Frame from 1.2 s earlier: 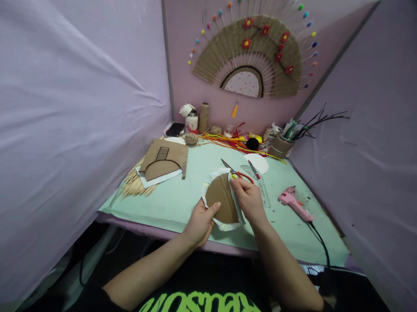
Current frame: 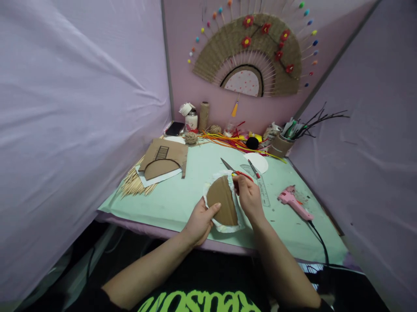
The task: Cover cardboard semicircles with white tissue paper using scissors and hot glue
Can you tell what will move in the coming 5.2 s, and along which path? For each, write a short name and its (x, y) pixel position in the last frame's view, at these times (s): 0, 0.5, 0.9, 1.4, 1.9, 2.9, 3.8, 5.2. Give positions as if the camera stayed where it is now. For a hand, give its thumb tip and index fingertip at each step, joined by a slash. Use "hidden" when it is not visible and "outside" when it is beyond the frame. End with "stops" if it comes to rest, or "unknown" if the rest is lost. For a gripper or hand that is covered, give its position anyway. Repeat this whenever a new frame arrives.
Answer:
cardboard semicircle with white tissue paper: (222, 200) (212, 181) (208, 168) (205, 169) (200, 166) (204, 169) (199, 165) (186, 171)
scissors with red and yellow handles: (235, 172) (235, 172) (235, 172) (235, 172) (235, 172) (235, 172) (235, 172) (222, 169)
left hand: (223, 202)/(218, 188) (215, 183)/(209, 173) (209, 170)/(205, 162) (206, 170)/(201, 160) (201, 167)/(196, 158) (205, 171)/(201, 164) (198, 167)/(194, 158) (186, 165)/(186, 162)
right hand: (237, 174)/(232, 187) (226, 167)/(227, 180) (222, 163)/(224, 175) (215, 168)/(221, 179) (214, 172)/(218, 182) (217, 171)/(217, 177) (213, 177)/(216, 186) (219, 177)/(223, 165)

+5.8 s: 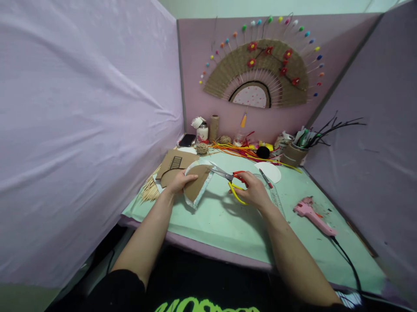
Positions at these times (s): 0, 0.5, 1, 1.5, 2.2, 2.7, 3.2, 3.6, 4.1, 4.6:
cardboard semicircle with white tissue paper: (197, 181) (197, 182) (197, 183) (197, 184) (195, 176) (196, 165) (193, 166) (197, 168) (199, 171) (199, 172)
scissors with red and yellow handles: (232, 179) (231, 178) (232, 178) (232, 180) (240, 172) (232, 177) (231, 180) (229, 182) stops
left hand: (199, 176)/(199, 173) (199, 176)/(199, 173) (199, 177)/(199, 174) (198, 178)/(200, 176) (196, 169)/(196, 167) (191, 164)/(196, 161) (192, 166)/(194, 160) (195, 169)/(198, 163) (198, 171)/(202, 166) (198, 172)/(201, 167)
right hand: (231, 186)/(233, 176) (231, 186)/(233, 176) (230, 186)/(234, 177) (231, 188)/(233, 178) (235, 179)/(243, 177) (231, 185)/(236, 174) (232, 187)/(234, 177) (230, 188)/(232, 179) stops

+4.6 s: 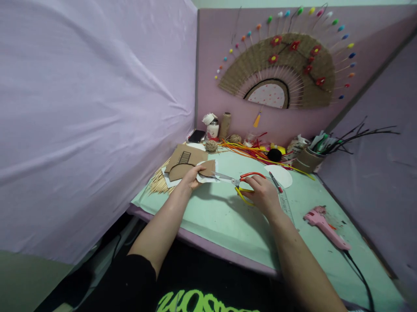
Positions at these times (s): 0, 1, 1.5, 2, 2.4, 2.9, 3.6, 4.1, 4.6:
cardboard semicircle with white tissue paper: (207, 169) (205, 157) (213, 166) (233, 191) (233, 192) (230, 193) (231, 195) (227, 194) (228, 189)
scissors with red and yellow handles: (237, 183) (258, 169) (249, 183) (259, 187) stops
left hand: (206, 168)/(210, 164) (206, 162)/(205, 152) (213, 169)/(216, 161) (230, 191)/(232, 185) (231, 193)/(234, 188) (231, 190)/(234, 186) (231, 195)/(233, 190) (229, 191)/(231, 188) (228, 186)/(229, 182)
right hand: (241, 187)/(242, 182) (251, 175)/(260, 177) (252, 187)/(255, 186) unknown

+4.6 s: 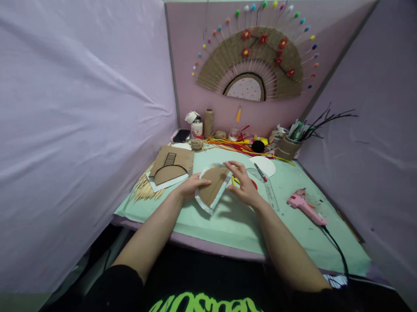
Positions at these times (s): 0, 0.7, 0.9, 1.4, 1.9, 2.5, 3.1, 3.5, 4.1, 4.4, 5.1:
cardboard semicircle with white tissue paper: (213, 186) (216, 164) (212, 162) (207, 164) (206, 164) (209, 167) (210, 167) stops
pink hot glue gun: (305, 207) (305, 207) (305, 207) (302, 203) (284, 200) (251, 196) (253, 201) stops
left hand: (213, 183)/(214, 178) (224, 182)/(226, 169) (221, 165)/(219, 161) (212, 166)/(213, 164) (212, 166)/(213, 162) (216, 169)/(215, 166) (214, 169)/(215, 166) (214, 169)/(216, 167) (215, 169)/(216, 167) (216, 170)/(218, 169) (219, 172)/(219, 171)
right hand: (227, 185)/(225, 163) (231, 171)/(234, 168) (234, 171)/(236, 169) (300, 208)/(307, 205) unknown

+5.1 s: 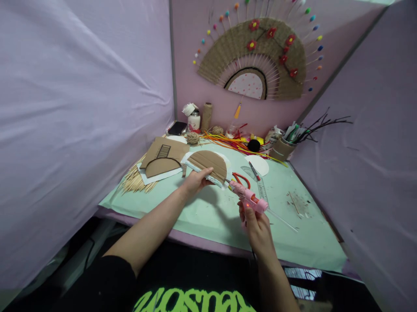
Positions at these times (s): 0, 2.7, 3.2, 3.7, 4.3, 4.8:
pink hot glue gun: (249, 198) (254, 201) (242, 201) (242, 201) (242, 202) (284, 190)
right hand: (245, 205)/(236, 203) (250, 208)/(242, 206) (238, 209)/(232, 208) (238, 208)/(231, 203) (239, 209)/(234, 205) (277, 196)/(277, 197)

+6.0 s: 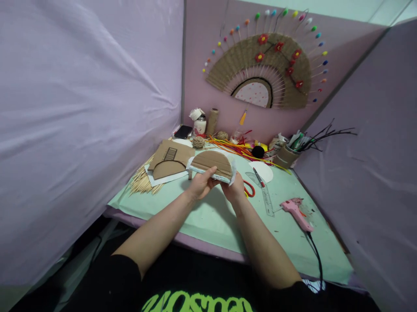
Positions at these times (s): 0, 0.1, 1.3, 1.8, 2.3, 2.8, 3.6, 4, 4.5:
left hand: (217, 167)/(217, 163) (217, 167)/(218, 164) (215, 166)/(211, 159) (219, 170)/(219, 167) (219, 170)/(218, 165) (219, 170)/(218, 165) (219, 171)/(216, 164) (224, 178)/(222, 172) (221, 175)/(221, 173)
right hand: (224, 165)/(219, 162) (226, 164)/(221, 164) (225, 166)/(227, 179) (234, 160)/(228, 168) (230, 163)/(227, 172) (230, 164)/(226, 173) (235, 161)/(229, 163) (233, 163)/(231, 166) (232, 165)/(231, 168)

